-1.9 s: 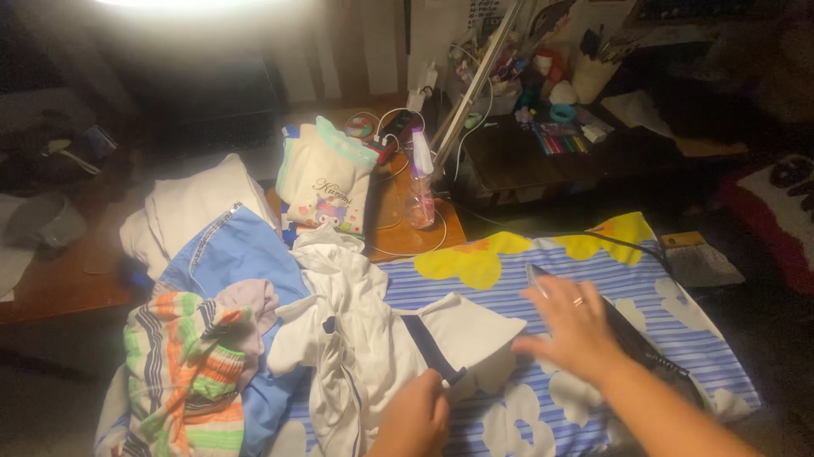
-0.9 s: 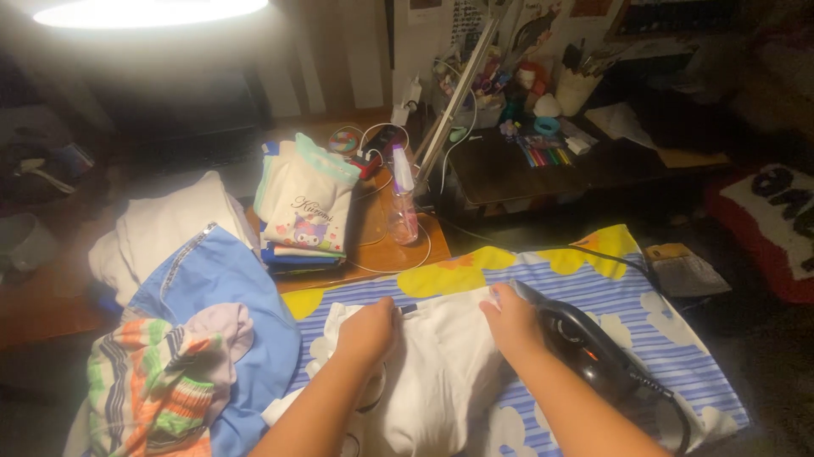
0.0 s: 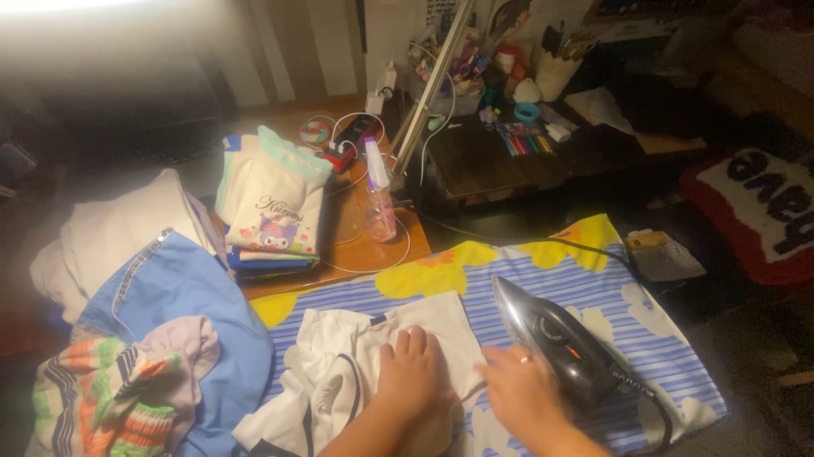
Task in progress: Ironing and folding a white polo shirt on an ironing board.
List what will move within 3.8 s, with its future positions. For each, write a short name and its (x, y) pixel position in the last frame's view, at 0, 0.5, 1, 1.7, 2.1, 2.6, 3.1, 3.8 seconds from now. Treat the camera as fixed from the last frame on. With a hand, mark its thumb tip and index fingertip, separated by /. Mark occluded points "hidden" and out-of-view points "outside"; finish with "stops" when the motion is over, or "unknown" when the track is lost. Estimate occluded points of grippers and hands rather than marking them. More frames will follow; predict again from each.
white polo shirt with navy trim: (371, 378) (376, 381) (359, 389) (361, 392) (372, 386) (395, 377) (395, 372) (384, 429)
black and silver clothes iron: (557, 340) (519, 348) (438, 374) (426, 362) (462, 338) (609, 277) (637, 319) (630, 320)
left hand: (449, 396)/(426, 335) (364, 388)/(343, 339) (405, 415)/(359, 337) (407, 425)/(356, 343) (403, 407)/(358, 344) (402, 326)/(388, 302) (426, 318)/(422, 311) (382, 397)/(397, 372)
right hand: (496, 383)/(483, 361) (508, 327)/(511, 310) (439, 354)/(438, 336) (430, 343)/(433, 329) (458, 313)/(460, 299) (609, 275)/(642, 272) (633, 340)/(655, 342) (427, 401)/(414, 358)

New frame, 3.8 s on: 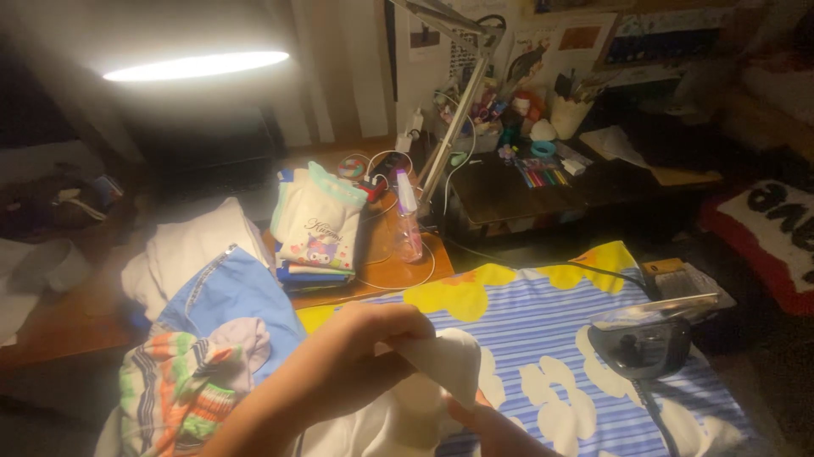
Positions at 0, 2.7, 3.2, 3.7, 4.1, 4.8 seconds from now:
white polo shirt with navy trim: (413, 406) (430, 336) (433, 321) (449, 354) (450, 353) (454, 340)
left hand: (415, 362)/(426, 346) (503, 293)/(499, 277) (510, 235)/(505, 221) (310, 372)/(288, 368) (285, 385)/(279, 369) (313, 368)/(321, 373)

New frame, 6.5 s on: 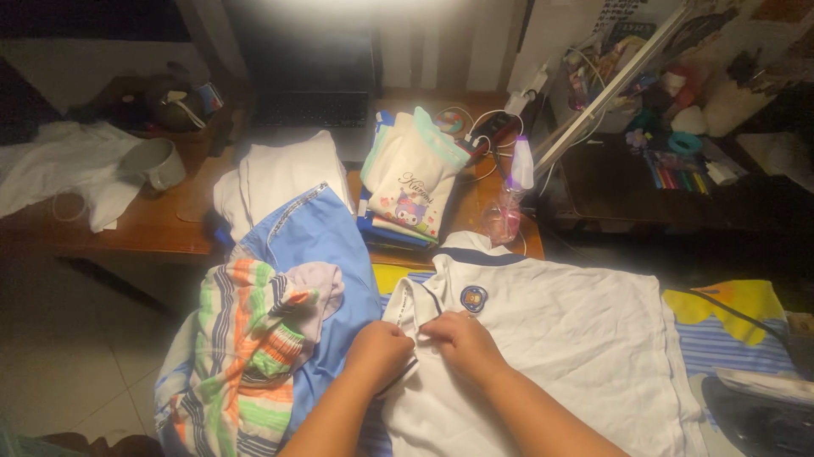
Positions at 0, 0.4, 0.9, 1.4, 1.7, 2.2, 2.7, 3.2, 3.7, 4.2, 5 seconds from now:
white polo shirt with navy trim: (534, 355) (540, 338) (524, 322) (531, 328) (527, 340) (530, 342) (529, 339) (527, 338) (530, 338) (529, 338) (528, 346)
left hand: (405, 347)/(403, 350) (400, 294)/(402, 267) (389, 279)/(390, 278) (412, 355)/(402, 331) (415, 373)/(402, 357) (409, 332)/(404, 337) (409, 328)/(403, 329) (411, 334)/(406, 335) (411, 337)/(407, 333) (411, 339)/(408, 332) (413, 336)/(409, 341)
right hand: (439, 335)/(427, 327) (457, 322)/(441, 320) (476, 247)/(483, 244) (432, 313)/(434, 303) (410, 326)/(415, 321) (424, 318)/(422, 317) (423, 327)/(418, 322) (424, 326)/(423, 330) (421, 334)/(419, 336) stops

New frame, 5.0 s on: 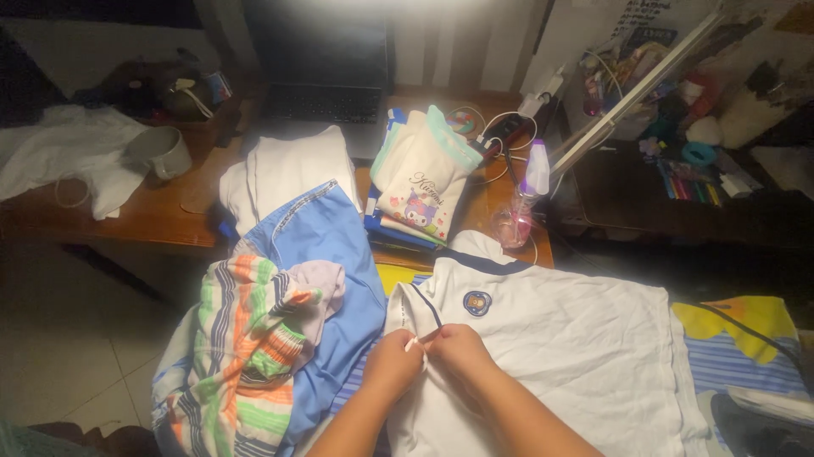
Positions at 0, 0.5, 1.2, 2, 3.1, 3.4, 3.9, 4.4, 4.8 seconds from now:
white polo shirt with navy trim: (537, 358) (537, 377) (542, 385) (531, 386) (520, 390) (529, 392) (530, 402) (538, 412) (535, 413)
left hand: (419, 345)/(415, 350) (418, 346)/(413, 340) (415, 329)/(402, 337) (377, 367)/(386, 351) (377, 383)/(377, 402) (386, 392)/(374, 403) (382, 393)/(373, 409) (389, 430)/(368, 414) (396, 408)/(352, 382)
right hand: (428, 349)/(424, 348) (438, 340)/(436, 335) (429, 345)/(428, 349) outside outside outside outside outside outside/(544, 415)

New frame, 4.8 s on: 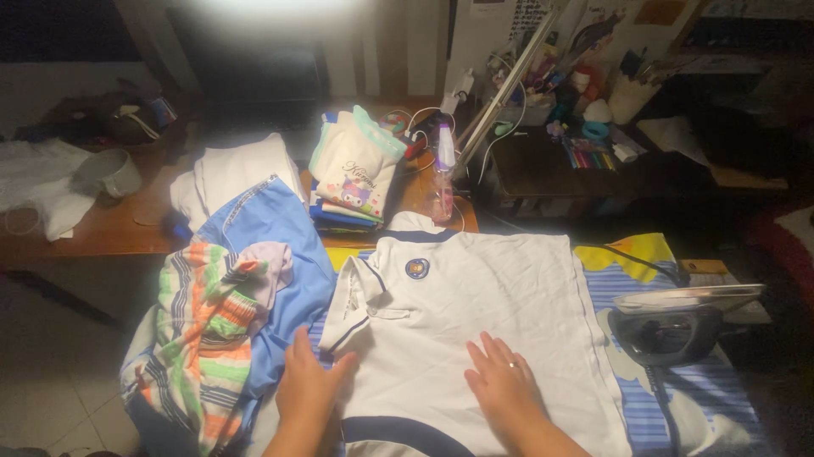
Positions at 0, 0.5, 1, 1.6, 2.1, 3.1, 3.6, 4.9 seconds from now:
white polo shirt with navy trim: (464, 343) (477, 342) (463, 336) (454, 331) (457, 329) (458, 298) (459, 298) (474, 307)
left hand: (348, 359)/(306, 344) (355, 336)/(344, 328) (396, 424)/(403, 363) (431, 399)/(429, 347) (438, 385)/(438, 358) (389, 247)/(388, 233) (377, 239)/(369, 239) (320, 344)/(318, 330)
right hand: (471, 376)/(471, 343) outside (491, 436)/(490, 393) (456, 399)/(460, 359) (632, 372)/(678, 376) (538, 334)/(534, 326) (513, 231)/(515, 231) (354, 334)/(350, 326)

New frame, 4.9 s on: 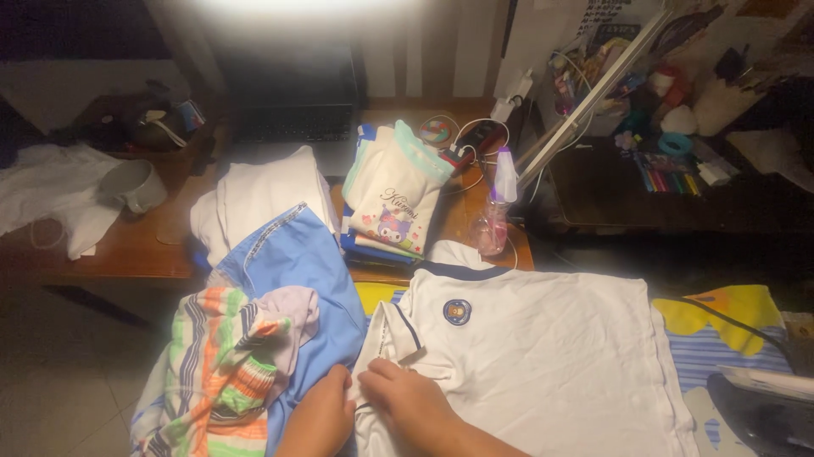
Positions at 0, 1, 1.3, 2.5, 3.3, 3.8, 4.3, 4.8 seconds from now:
white polo shirt with navy trim: (528, 368) (503, 367) (514, 380) (499, 366) (493, 349) (518, 354) (499, 378) (499, 378)
pink spray bottle with purple and white nozzle: (496, 213) (496, 213) (496, 213) (496, 213) (525, 253) (520, 381) (616, 443) outside
left hand: (346, 400)/(345, 381) (411, 354)/(418, 323) (419, 359)/(420, 322) (466, 437)/(465, 399) (430, 384)/(428, 368) (371, 303)/(363, 303) (345, 360)/(340, 341) (328, 431)/(332, 418)
right hand: (386, 399)/(381, 388) (463, 408)/(472, 366) (576, 404)/(605, 372) (491, 280)/(502, 264) (507, 219)/(513, 184) (484, 349)/(479, 338) (565, 395)/(564, 398) outside/(648, 455)

